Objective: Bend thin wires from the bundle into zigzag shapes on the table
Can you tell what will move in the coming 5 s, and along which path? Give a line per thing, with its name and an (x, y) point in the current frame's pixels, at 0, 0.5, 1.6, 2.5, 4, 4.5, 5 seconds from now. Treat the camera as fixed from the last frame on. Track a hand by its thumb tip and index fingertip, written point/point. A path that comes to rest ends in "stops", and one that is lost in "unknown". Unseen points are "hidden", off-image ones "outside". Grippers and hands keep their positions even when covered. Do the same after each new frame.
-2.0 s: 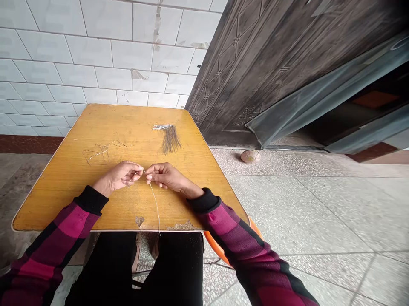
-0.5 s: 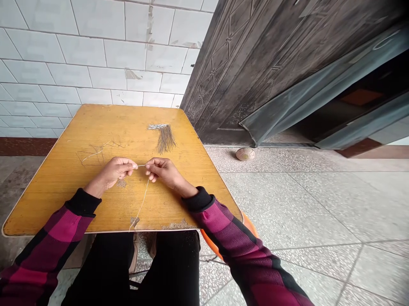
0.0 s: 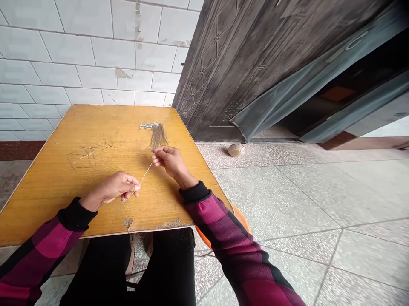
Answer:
thin metal wire: (146, 174) (153, 176) (145, 180) (151, 158) (148, 157) (151, 166) (156, 181)
left hand: (142, 188)/(138, 192) (155, 198)/(148, 206) (139, 175)/(136, 181) (127, 171)/(121, 177) (124, 176)/(134, 166) (129, 182)/(133, 189) (128, 187)/(129, 190)
right hand: (152, 149)/(155, 152) (157, 147)/(160, 150) (148, 155)/(151, 158) (165, 142)/(168, 144) (162, 142)/(165, 146) (165, 143)/(169, 146) (151, 157)/(153, 159)

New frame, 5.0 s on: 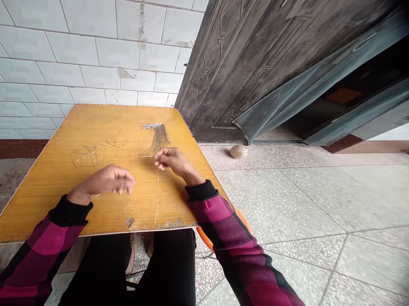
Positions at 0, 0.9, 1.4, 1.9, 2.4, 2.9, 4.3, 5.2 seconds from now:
thin metal wire: (158, 181) (158, 190) (144, 173) (131, 161) (126, 160) (151, 176) (146, 176) (140, 175)
left hand: (130, 186)/(131, 189) (135, 173)/(132, 180) (125, 165)/(123, 171) (108, 153)/(104, 158) (95, 150)/(92, 152) (103, 151)/(97, 155) (111, 151)/(110, 152) (79, 145)/(81, 145)
right hand: (154, 157)/(156, 159) (138, 176)/(137, 178) (143, 172)/(140, 174) (149, 168)/(146, 170) (154, 172)/(155, 174) (148, 177)/(152, 180) (142, 179)/(144, 178) (137, 195)/(135, 192)

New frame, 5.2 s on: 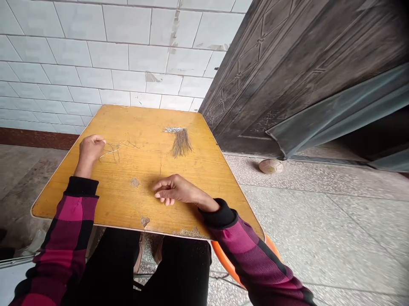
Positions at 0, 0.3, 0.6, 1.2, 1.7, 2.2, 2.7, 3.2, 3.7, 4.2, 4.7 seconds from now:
thin metal wire: hidden hidden hidden (105, 125) (117, 130) (156, 164) (183, 186) (176, 190) (181, 190) (177, 193) (175, 197)
left hand: (104, 142)/(106, 141) (122, 149)/(124, 150) (140, 149)/(140, 148) (109, 119)/(108, 120) (118, 132)/(115, 136) (154, 161)/(154, 164) (151, 163)/(155, 160) (153, 169)/(153, 174) (156, 172)/(154, 177) (155, 170)/(156, 173) (155, 174)/(156, 179)
right hand: (154, 196)/(152, 193) (158, 180)/(157, 181) (162, 169)/(162, 173) (163, 169)/(163, 173) (170, 159)/(169, 165) (161, 173)/(156, 176) (171, 171)/(164, 179) (165, 167)/(165, 173) (167, 164)/(165, 170) (164, 167)/(163, 172) (160, 173)/(160, 176)

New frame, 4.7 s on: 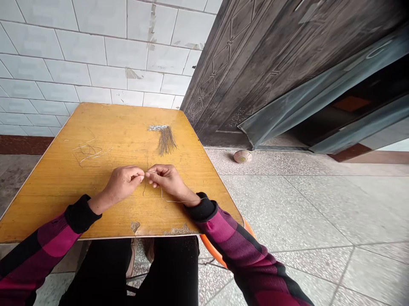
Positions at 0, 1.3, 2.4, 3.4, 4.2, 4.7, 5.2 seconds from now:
thin metal wire: (162, 197) (164, 192) (162, 191) (160, 177) (149, 166) stops
left hand: (141, 175)/(142, 181) (136, 177)/(140, 182) (139, 173)/(137, 175) (145, 179)/(142, 186) (138, 167)/(135, 174) (136, 165)/(134, 171) (134, 164)/(131, 169)
right hand: (146, 174)/(146, 177) (150, 174)/(150, 176) (152, 169)/(152, 169) (149, 175)/(145, 168) (156, 168)/(145, 165) (154, 167)/(150, 164) (154, 167)/(149, 163)

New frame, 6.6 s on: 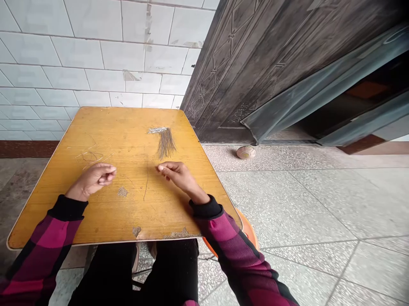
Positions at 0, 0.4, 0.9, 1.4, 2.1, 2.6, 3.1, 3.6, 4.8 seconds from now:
thin metal wire: (137, 167) (146, 205) (142, 211) (141, 209) (141, 206) (139, 207) (132, 197) (123, 184) (144, 175)
left hand: (116, 170)/(110, 175) (130, 175)/(126, 183) (130, 180)/(125, 187) (127, 177)/(123, 183) (121, 171)/(116, 177) (121, 171)/(117, 177) (114, 165)/(109, 170) (109, 161)/(102, 167) (141, 154)/(143, 156)
right hand: (158, 167)/(155, 173) (137, 191)/(140, 196) (135, 196)/(136, 198) (133, 199)/(130, 194) (134, 201)/(128, 187) (134, 205)/(126, 189) (133, 205)/(127, 197) (137, 212)/(134, 209) (146, 227)/(146, 229)

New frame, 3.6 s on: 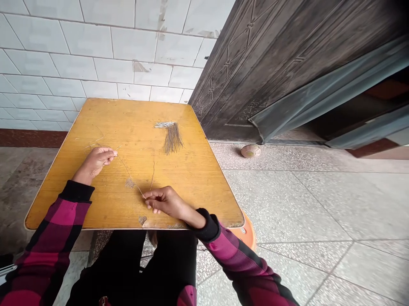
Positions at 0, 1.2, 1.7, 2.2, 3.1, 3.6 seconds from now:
thin metal wire: (153, 171) (153, 171) (153, 171) (157, 177) (171, 186) (178, 186)
thin metal wire: (132, 177) (150, 169) (151, 164) (148, 168) (164, 181) (168, 185)
left hand: (118, 154)/(112, 159) (148, 148)/(150, 150) (149, 146)/(150, 149) (149, 144)/(149, 148) (149, 152)/(150, 157) (146, 150)/(145, 154)
right hand: (145, 203)/(142, 200) (154, 217)/(153, 219) (155, 217)/(153, 220) (165, 212)/(162, 211) (156, 167)/(153, 169) (163, 170)/(163, 174)

